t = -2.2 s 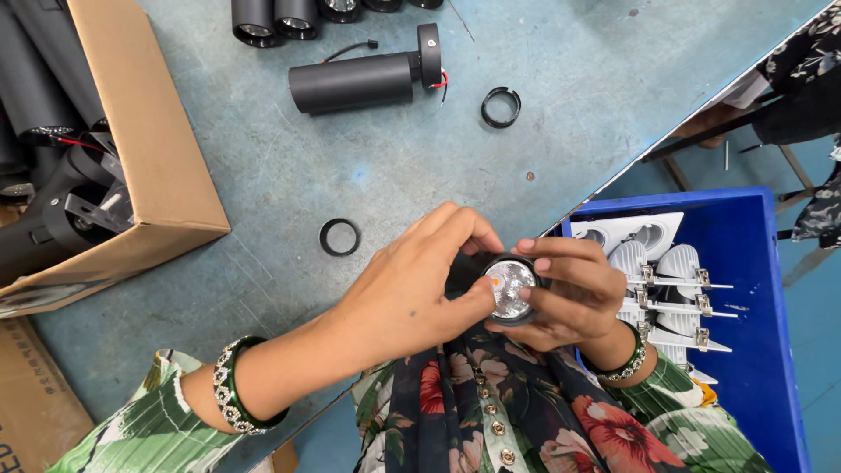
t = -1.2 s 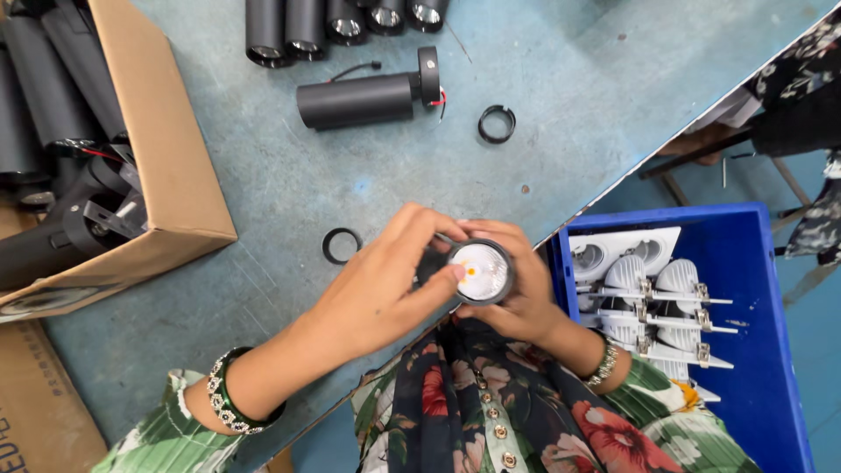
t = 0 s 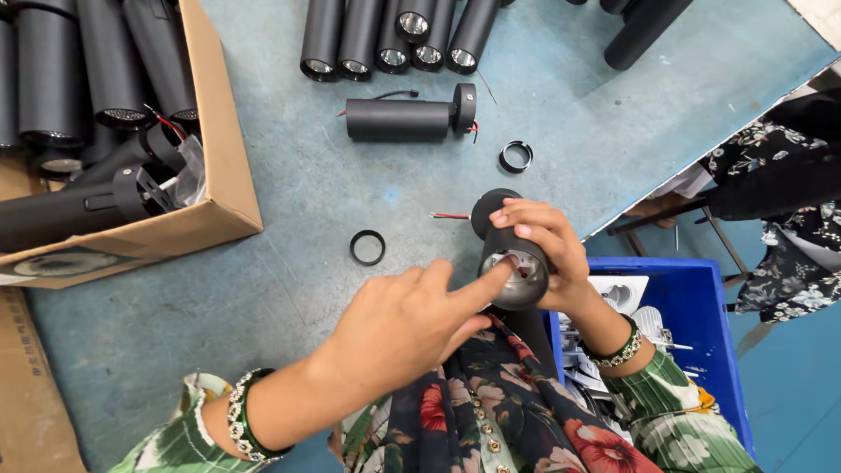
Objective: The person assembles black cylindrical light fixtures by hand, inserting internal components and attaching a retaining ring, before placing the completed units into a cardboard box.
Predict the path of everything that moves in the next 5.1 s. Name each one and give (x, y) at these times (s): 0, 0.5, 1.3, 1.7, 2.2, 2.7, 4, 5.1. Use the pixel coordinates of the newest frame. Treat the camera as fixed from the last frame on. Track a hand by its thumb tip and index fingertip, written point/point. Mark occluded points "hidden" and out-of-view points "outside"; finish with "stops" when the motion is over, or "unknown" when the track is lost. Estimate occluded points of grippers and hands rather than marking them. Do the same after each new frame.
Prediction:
black cylindrical light fixture: (507, 252) (501, 264) (489, 264) (487, 265) (489, 271) (483, 270) stops
left hand: (480, 333)/(509, 265) (468, 326)/(501, 272) (481, 340)/(478, 291) (473, 333)/(483, 278) (466, 331)/(474, 298) (471, 343)/(474, 297) (458, 330)/(465, 288) (458, 335)/(476, 276)
right hand: (495, 279)/(519, 229) (485, 283)/(506, 235) (479, 288)/(495, 237) (475, 290)/(491, 239) (480, 297)/(491, 243) (473, 297)/(485, 242) stops

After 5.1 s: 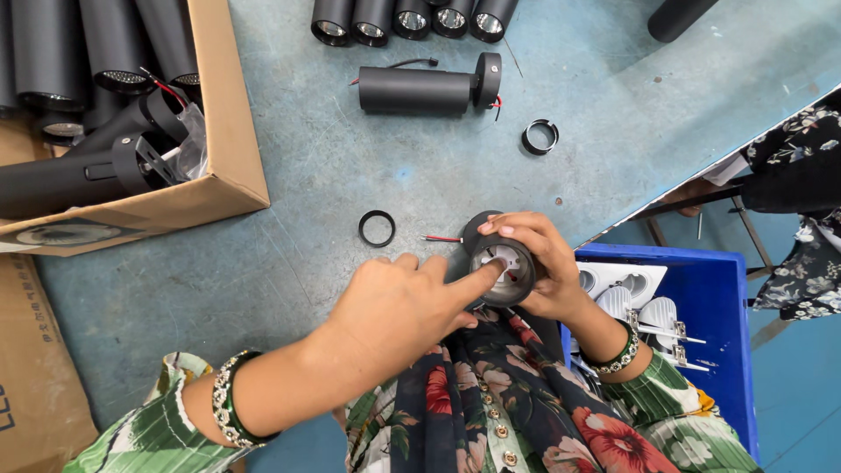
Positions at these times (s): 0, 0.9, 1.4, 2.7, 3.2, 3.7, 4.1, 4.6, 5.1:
black cylindrical light fixture: (497, 260) (495, 262) (494, 265) (508, 261) (511, 257) (518, 256) (500, 270) (491, 271) (482, 279)
left hand: (468, 328)/(491, 268) (483, 334)/(499, 269) (492, 340)/(483, 287) (473, 359)/(472, 355) (502, 314)/(495, 305) (411, 356)/(411, 375) (468, 331)/(489, 311) (491, 393)/(464, 319) (456, 350)/(456, 335)
right hand: (481, 285)/(501, 231) (483, 284)/(500, 233) (481, 293)/(498, 240) (491, 289)/(515, 234) (495, 288)/(518, 229) (497, 288)/(523, 225) (486, 295)/(501, 247) (480, 299)/(488, 258) (473, 300)/(476, 269)

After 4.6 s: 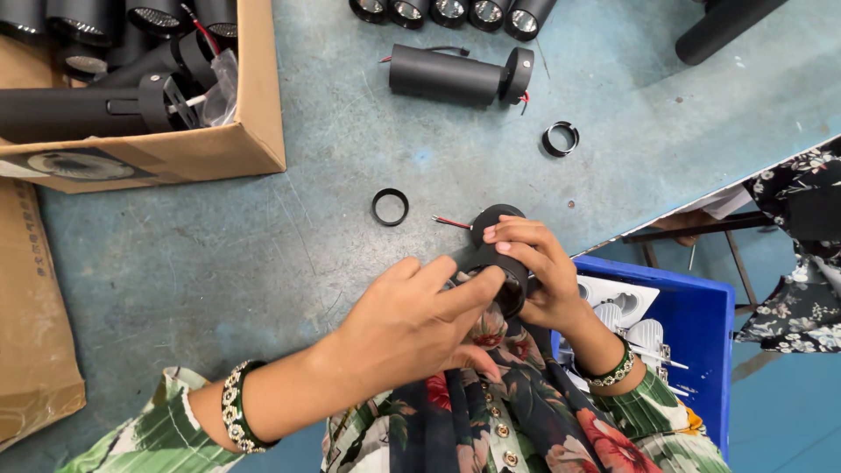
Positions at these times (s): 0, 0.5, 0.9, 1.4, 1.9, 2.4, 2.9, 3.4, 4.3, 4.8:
black cylindrical light fixture: (499, 260) (489, 267) (521, 253) (523, 257) (524, 255) (534, 250) (534, 246) (530, 246) (534, 245) (537, 245)
shiny silver reflector cup: hidden hidden hidden hidden (442, 250) (552, 255) (549, 254) (547, 251) (555, 247) (561, 246)
left hand: (488, 377)/(470, 302) (457, 332)/(459, 318) (467, 331)/(492, 302) (477, 384)/(499, 345) (456, 280)/(451, 224) (545, 300)/(541, 251) (533, 289)/(527, 268) (532, 297)/(536, 267) (549, 309)/(557, 262) (533, 294)/(538, 250)
right hand: (485, 287)/(500, 246) (477, 288)/(486, 256) (499, 282)/(533, 225) (501, 285)/(532, 231) (503, 277)/(529, 224) (514, 268)/(540, 214) (513, 269)/(538, 213) (513, 271)/(535, 213) (518, 265)/(542, 210) (517, 271)/(546, 210)

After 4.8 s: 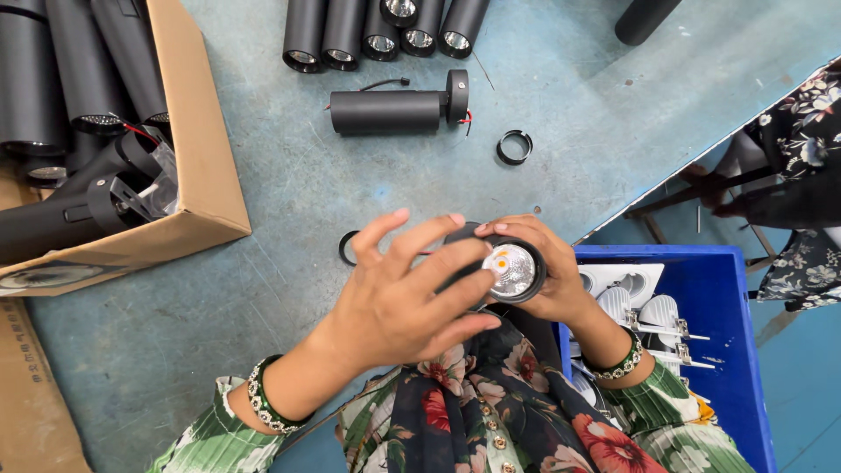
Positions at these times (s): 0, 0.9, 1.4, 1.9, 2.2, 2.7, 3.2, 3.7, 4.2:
black cylindrical light fixture: (497, 264) (505, 261) (514, 261) (523, 262) (522, 264) (523, 266) (532, 259) (541, 263) (543, 265)
shiny silver reflector cup: (509, 269) (521, 274) (528, 269) (532, 265) (533, 267) (533, 268) (541, 261) (551, 269) (548, 268)
left hand: (492, 321)/(484, 279) (488, 298)/(507, 284) (505, 296)/(516, 266) (524, 248)/(521, 218) (529, 251)/(525, 224) (527, 252)/(526, 223) (533, 247)/(533, 224) (543, 256)/(545, 231) (543, 248)/(555, 233)
right hand: (484, 292)/(498, 228) (499, 319)/(545, 274) (502, 314)/(543, 271) (504, 310)/(537, 279) (503, 309)/(551, 269) (507, 310)/(543, 272) (509, 292)/(554, 285) (522, 304)/(560, 285) (522, 306)/(556, 291)

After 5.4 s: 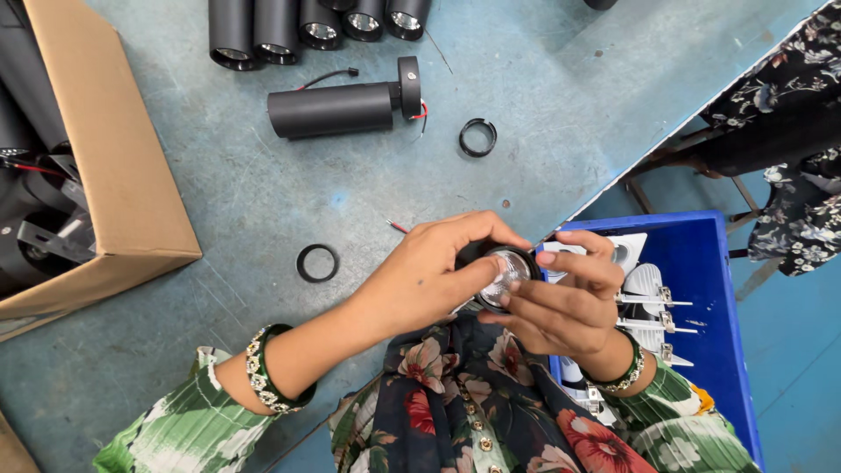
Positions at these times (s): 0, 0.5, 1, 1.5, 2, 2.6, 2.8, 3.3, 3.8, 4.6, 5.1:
black cylindrical light fixture: (494, 272) (494, 269) (498, 268) (493, 269) (503, 267) (502, 262) (516, 265) (494, 263) (502, 267) (475, 260) (455, 269)
shiny silver reflector cup: (503, 279) (503, 275) (509, 275) (503, 278) (512, 272) (511, 269) (522, 264) (508, 267) (513, 268) (481, 258) (461, 267)
left hand: (495, 265)/(517, 251) (511, 256)/(522, 248) (505, 257)/(519, 244) (504, 258)/(521, 244) (499, 254)/(513, 235) (513, 253)/(517, 240) (504, 327)/(502, 261) (479, 299)/(497, 289) (489, 296)/(503, 271) (501, 309)/(468, 209) (484, 301)/(458, 232)
right hand: (479, 316)/(501, 297) (480, 309)/(514, 291) (497, 317)/(521, 298) (496, 318)/(522, 309) (501, 315)/(529, 294) (493, 318)/(530, 279) (486, 304)/(528, 218) (465, 296)/(496, 230) (480, 303)/(484, 233) (475, 297)/(456, 230) (463, 157)/(482, 111)

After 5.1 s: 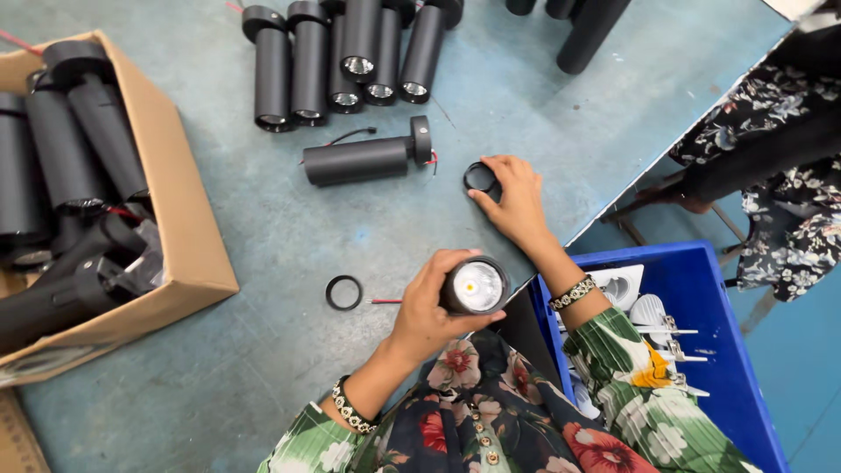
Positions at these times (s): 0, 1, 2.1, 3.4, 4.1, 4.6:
black cylindrical light fixture: (472, 288) (463, 279) (465, 275) (464, 283) (399, 313) (385, 294)
shiny silver reflector cup: (477, 285) (469, 276) (471, 270) (471, 278) (404, 295) (387, 259)
black notched retaining ring: (480, 179) (513, 254) (458, 280) (450, 297) (394, 306) (365, 272)
left hand: (499, 316)/(473, 254) (489, 308)/(465, 246) (485, 304)/(460, 239) (481, 325)/(471, 249) (363, 310)/(405, 267) (345, 263)/(385, 226)
right hand: (469, 197)/(483, 158) (521, 277)/(543, 212) (483, 318)/(451, 209) (491, 316)/(434, 256) (389, 344)/(395, 258) (365, 312)/(354, 238)

